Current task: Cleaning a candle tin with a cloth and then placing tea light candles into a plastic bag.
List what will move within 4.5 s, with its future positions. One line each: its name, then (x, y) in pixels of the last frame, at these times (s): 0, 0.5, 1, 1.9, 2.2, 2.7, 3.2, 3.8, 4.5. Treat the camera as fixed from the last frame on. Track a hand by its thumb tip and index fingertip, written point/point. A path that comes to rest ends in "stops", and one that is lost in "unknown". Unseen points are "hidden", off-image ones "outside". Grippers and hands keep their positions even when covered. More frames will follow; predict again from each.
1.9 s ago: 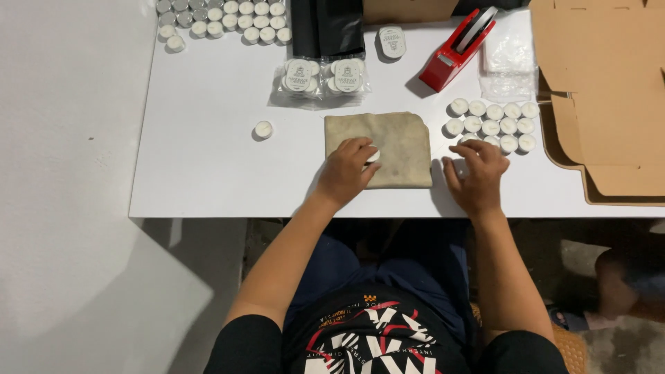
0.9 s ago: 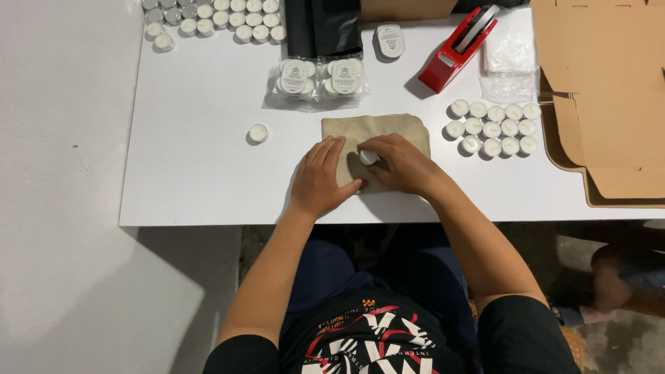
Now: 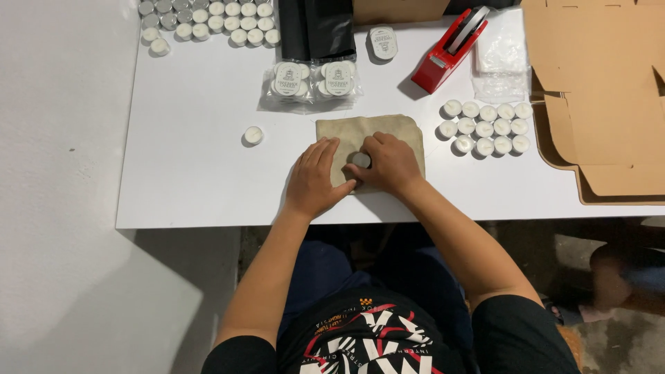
white tea light candle: (361, 160) (358, 159) (356, 157) (354, 157) (353, 155) (351, 154) (436, 146) (446, 146) (446, 147)
white tea light candle: (253, 135) (253, 135) (253, 135) (253, 135) (253, 135) (253, 135) (253, 135) (304, 146) (361, 158)
left hand: (356, 183)/(337, 144) (355, 184)/(336, 144) (351, 182)/(336, 143) (355, 183)/(337, 143) (348, 184)/(336, 143) (352, 182)/(336, 142) (359, 184)/(336, 145) (269, 146)/(271, 140) (357, 187)/(341, 140)
right hand: (351, 168)/(368, 154) (350, 168)/(366, 154) (346, 171)/(355, 143) (352, 164)/(354, 149) (346, 165)/(353, 143) (348, 162)/(352, 146) (430, 151)/(440, 145) (439, 153)/(445, 149) (373, 167)/(357, 149)

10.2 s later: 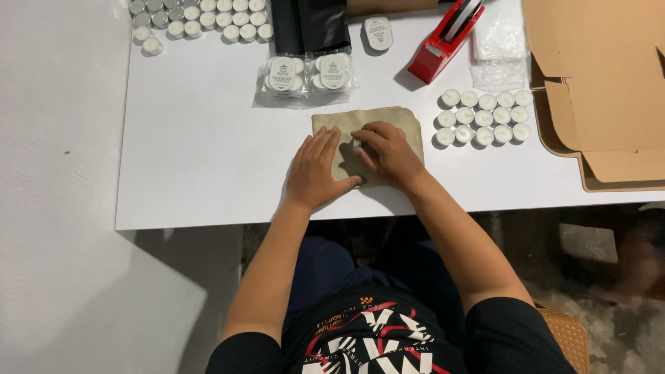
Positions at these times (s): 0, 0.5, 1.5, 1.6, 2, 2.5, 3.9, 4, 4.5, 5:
beige folded cloth: (367, 145) (367, 145) (367, 145) (367, 145) (367, 145) (368, 149) (342, 176) (300, 174) (189, 171) (191, 172)
white tea light candle: (357, 143) (360, 146) (357, 143) (358, 140) (388, 150) (464, 117) (487, 118) stops
left hand: (360, 180)/(339, 134) (365, 179)/(339, 133) (364, 181)/(338, 134) (362, 181)/(338, 133) (362, 181)/(338, 135) (361, 190)/(354, 165) (322, 186)/(327, 172) (278, 185)/(282, 171) (188, 202)/(173, 169) (246, 204)/(229, 184)
right hand: (358, 148)/(354, 137) (361, 142)/(355, 136) (357, 148)/(351, 137) (358, 145)/(354, 135) (386, 153)/(387, 127) (444, 135)/(459, 119) (393, 177)/(393, 149) (445, 135)/(449, 116) (512, 73)/(510, 54) (516, 55)/(513, 64)

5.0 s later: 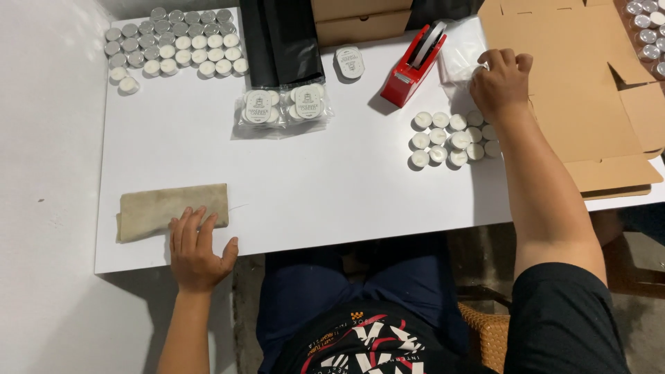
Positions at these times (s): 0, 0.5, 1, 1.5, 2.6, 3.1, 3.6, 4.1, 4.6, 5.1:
white tea light candle: (420, 159) (420, 159) (420, 159) (420, 159) (420, 160) (389, 188) (376, 190) (386, 185) (377, 193) (375, 199)
clear plastic bag: (468, 91) (450, 152) (345, 185) (345, 196) (339, 171) (335, 179) (339, 170) stops
left hand: (232, 237)/(214, 218) (271, 227)/(254, 211) (334, 189)/(339, 174) (329, 196)/(341, 175) (340, 190)/(347, 186) (338, 190)/(340, 191) (347, 193)/(347, 192) (340, 193)/(345, 191) stops
right hand: (485, 76)/(482, 84) (458, 159)/(455, 152) (348, 235)/(350, 202) (365, 190)/(364, 187) (421, 174)/(419, 163) (385, 195)/(389, 184) (373, 196)/(375, 187) (382, 192)/(389, 183) (372, 199)/(376, 191) (371, 203)/(369, 196)

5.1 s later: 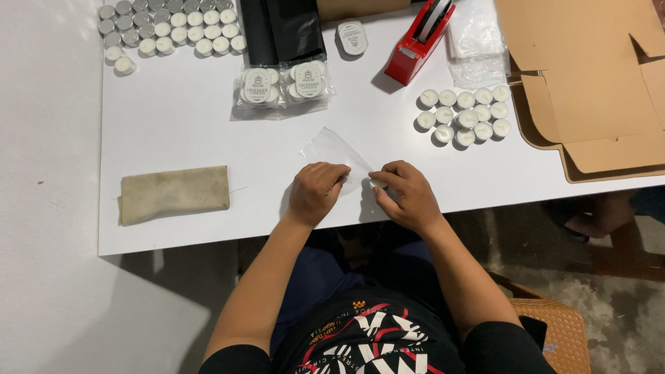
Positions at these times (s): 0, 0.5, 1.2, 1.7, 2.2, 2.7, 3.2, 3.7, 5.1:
white tea light candle: (377, 182) (375, 189) (370, 192) (361, 186) (347, 185) (343, 186) (342, 185) (340, 179) (368, 176)
clear plastic bag: (337, 156) (337, 156) (338, 156) (340, 153) (339, 151) (338, 151) (337, 150) (340, 148) (346, 141)
left hand: (343, 175)/(348, 173) (344, 176)/(348, 175) (346, 178)/(351, 174) (365, 190)/(356, 178) (357, 179)/(352, 174) (349, 180)/(348, 181) (345, 181)/(343, 182) (343, 174)/(342, 177) (358, 176)/(352, 176)
right hand: (374, 186)/(372, 179) (371, 195)/(365, 184) (366, 199)/(360, 182) (371, 191)/(364, 179) (369, 195)/(361, 183) (368, 198)/(361, 185) (368, 199)/(361, 184) (367, 199)/(362, 185) (371, 186)/(374, 176)

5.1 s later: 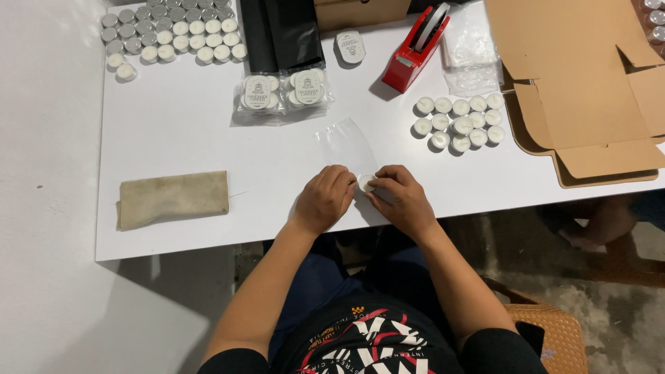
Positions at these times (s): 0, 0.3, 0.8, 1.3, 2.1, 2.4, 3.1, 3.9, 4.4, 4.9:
white tea light candle: (367, 183) (369, 180) (371, 176) (341, 129) stops
white tea light candle: (422, 127) (422, 127) (422, 127) (422, 128) (361, 178) (360, 177) (326, 137) stops
white tea light candle: (439, 140) (439, 140) (439, 140) (439, 140) (439, 140) (439, 140) (409, 165) (361, 178) (343, 142) (343, 142)
right hand: (370, 193)/(372, 183) (374, 188)/(376, 181) (376, 187)/(372, 172) (420, 148)/(425, 128) (367, 187)/(370, 178) (372, 189)/(365, 169) (406, 172)/(404, 165) (363, 189)/(369, 185) (365, 188)/(363, 179) (433, 145)/(435, 132)

